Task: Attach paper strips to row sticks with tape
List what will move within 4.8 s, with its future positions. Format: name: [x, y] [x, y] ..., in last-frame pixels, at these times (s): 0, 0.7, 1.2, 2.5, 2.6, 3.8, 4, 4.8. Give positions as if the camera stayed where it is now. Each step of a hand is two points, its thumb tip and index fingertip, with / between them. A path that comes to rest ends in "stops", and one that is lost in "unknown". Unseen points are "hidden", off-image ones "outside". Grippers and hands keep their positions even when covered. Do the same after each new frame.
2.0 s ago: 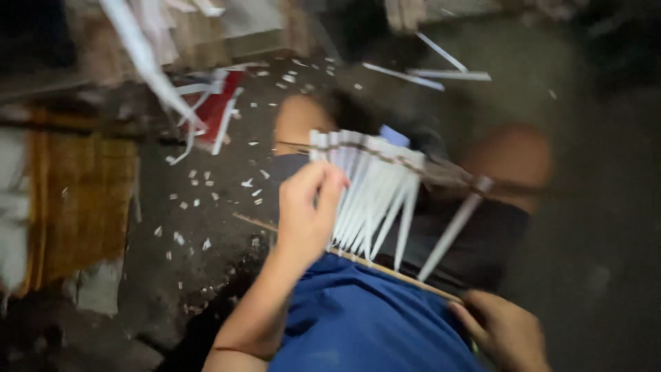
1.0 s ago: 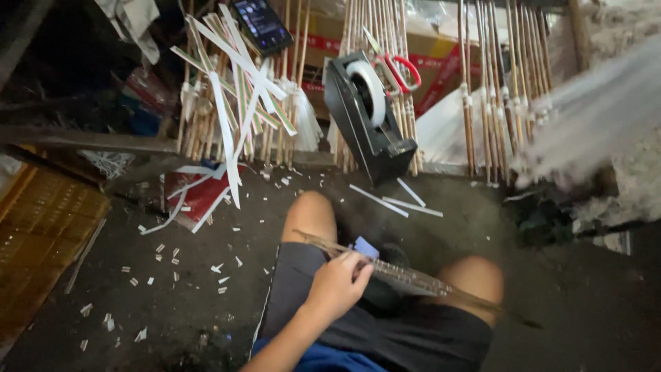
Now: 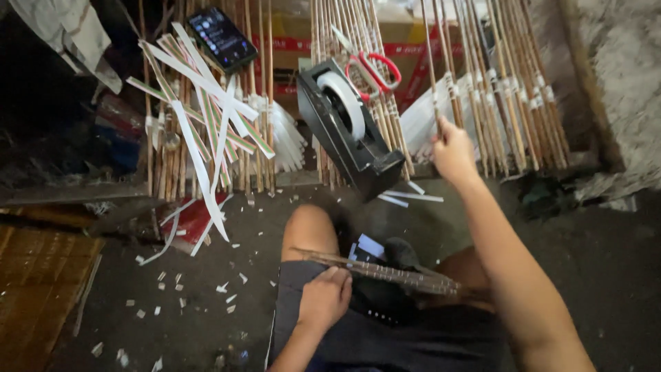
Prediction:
stick with row of white candles: [398, 276] [391, 284] [405, 341] [398, 351] stops
thin wooden stick with wicks: [413, 279] [404, 283] [481, 322] stops
left hand: [348, 280]/[344, 284] [340, 284]/[331, 277] outside [330, 290]/[332, 293] [330, 290]/[332, 291] [316, 288]/[340, 287] [333, 286]/[349, 300] [359, 315]/[361, 296]
right hand: [440, 142]/[433, 121] [443, 305]/[449, 288] outside [406, 165]/[403, 174] [378, 165]/[379, 151] [346, 319]/[358, 317] [369, 295]/[372, 300] [362, 297]/[368, 291]

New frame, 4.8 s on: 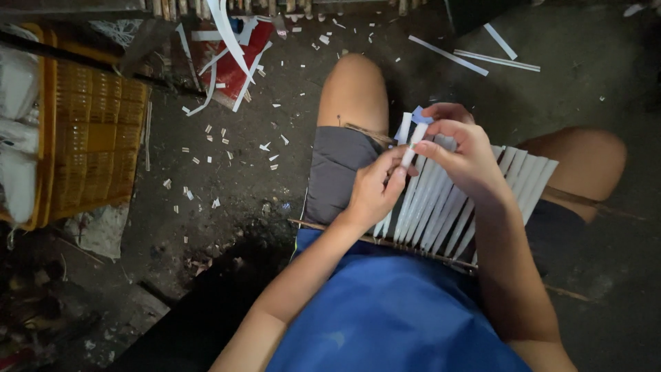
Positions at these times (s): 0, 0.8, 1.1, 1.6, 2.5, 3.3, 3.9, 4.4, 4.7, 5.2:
stick with row of white candles: [449, 207] [463, 202] [462, 189] [462, 189] [452, 204] [460, 209] [449, 204] stops
small stack of striped paper strips: hidden hidden [359, 162] [370, 153] hidden hidden hidden hidden hidden [372, 148]
left hand: [405, 167]/[411, 147] [402, 165]/[418, 153] [351, 122]/[358, 96] [349, 127]/[382, 130] [422, 167]/[423, 144] [426, 176]/[438, 144] [359, 141]/[352, 158] [345, 142]/[355, 136] [342, 141]/[355, 135] [356, 102]/[369, 63]
right hand: [414, 147]/[423, 142] [382, 169]/[418, 72] [380, 168]/[398, 96] [384, 161]/[390, 109] [430, 142]/[430, 140] [391, 200]/[398, 120] outside outside outside [391, 157]/[387, 172]

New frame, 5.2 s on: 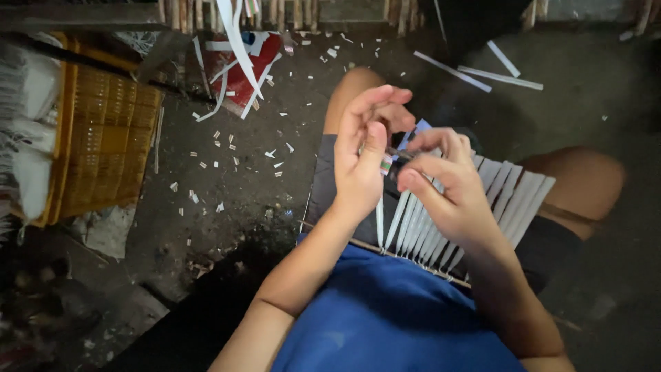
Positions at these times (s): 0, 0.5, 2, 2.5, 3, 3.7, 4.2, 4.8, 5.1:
stick with row of white candles: [460, 222] [460, 222] [460, 211] [464, 213] [467, 206] [464, 203] [459, 208] [462, 205] [453, 203]
left hand: [374, 121]/[386, 85] [372, 125]/[402, 124] [427, 187]/[427, 162] [426, 178]/[433, 161] [390, 129]/[407, 110] [432, 186]/[435, 139] [444, 176]/[440, 164] [438, 184]/[440, 171] [424, 176]/[424, 177]
right hand: [404, 173]/[400, 186] [418, 152]/[415, 153] [433, 161]/[443, 163] [394, 186]/[444, 90] [398, 169]/[416, 108] [487, 157]/[479, 150] [448, 168]/[445, 162] [438, 176]/[438, 161] [431, 158]/[457, 118]

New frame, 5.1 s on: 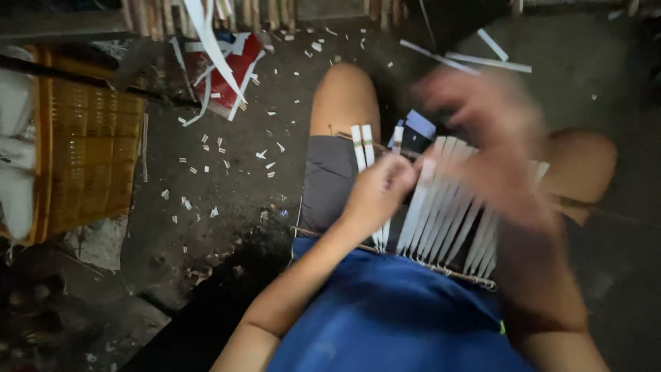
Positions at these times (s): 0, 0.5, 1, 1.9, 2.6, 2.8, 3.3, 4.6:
stick with row of white candles: [442, 212] [442, 212] [442, 212] [442, 212] [442, 198] [444, 198] [439, 201] [444, 194]
left hand: [412, 174]/[412, 175] [363, 162]/[356, 183] [352, 163]/[356, 176] [356, 130]/[382, 118] [413, 190]/[430, 140] [414, 185]/[431, 144] [430, 168]/[423, 149] [374, 137]/[385, 115]
right hand: [415, 160]/[438, 119] outside/[531, 4] outside [362, 170]/[375, 174] [485, 149]/[481, 149] [475, 154]/[477, 155] [434, 158]/[441, 150] [386, 174]/[398, 106]

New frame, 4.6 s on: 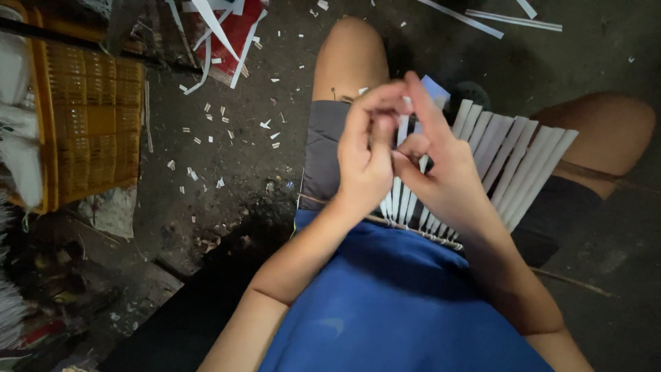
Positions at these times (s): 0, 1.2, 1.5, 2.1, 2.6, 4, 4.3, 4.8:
stick with row of white candles: [460, 181] [459, 180] [466, 180] [469, 178] [441, 173] stops
left hand: [383, 116]/[397, 90] [451, 157]/[468, 126] [462, 153]/[465, 126] [452, 147]/[466, 135] [338, 122]/[353, 142] [332, 71]/[341, 43] [369, 73]/[401, 52] [443, 124]/[444, 109]
right hand: [396, 157]/[413, 79] [502, 130]/[510, 121] [476, 130]/[478, 132] [458, 151]/[470, 123] outside [428, 113]/[405, 98] [379, 125]/[394, 139] [485, 106]/[483, 113]

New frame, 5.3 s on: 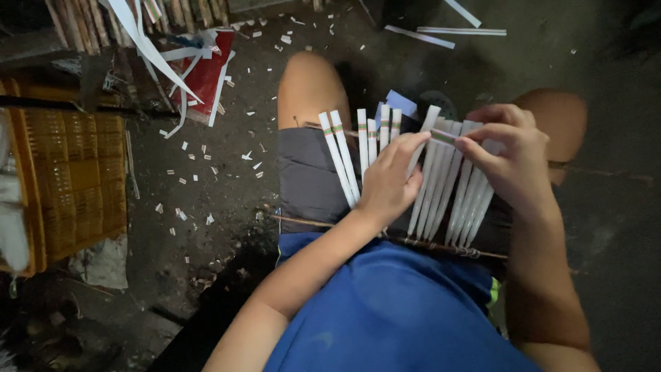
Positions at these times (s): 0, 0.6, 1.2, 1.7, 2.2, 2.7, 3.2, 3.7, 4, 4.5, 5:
stick with row of white candles: [429, 181] [418, 182] [419, 181] [413, 176] [426, 175] [426, 174] [425, 176] [414, 181] [401, 176] stops
left hand: [414, 169]/[427, 135] [418, 167]/[410, 148] [398, 157]/[402, 134] [351, 127]/[363, 101] [429, 173]/[434, 121] [441, 165]/[446, 136] [435, 174]/[431, 156] [430, 155]/[442, 146] [352, 166]/[334, 174] [322, 144]/[323, 156] [311, 140]/[320, 136]
right hand: [458, 142]/[460, 139] [413, 155]/[429, 156] [374, 186]/[427, 70] [371, 164]/[385, 99] [495, 134]/[487, 128] [461, 139]/[457, 124] [441, 155]/[445, 149] [396, 206]/[398, 114] outside outside outside

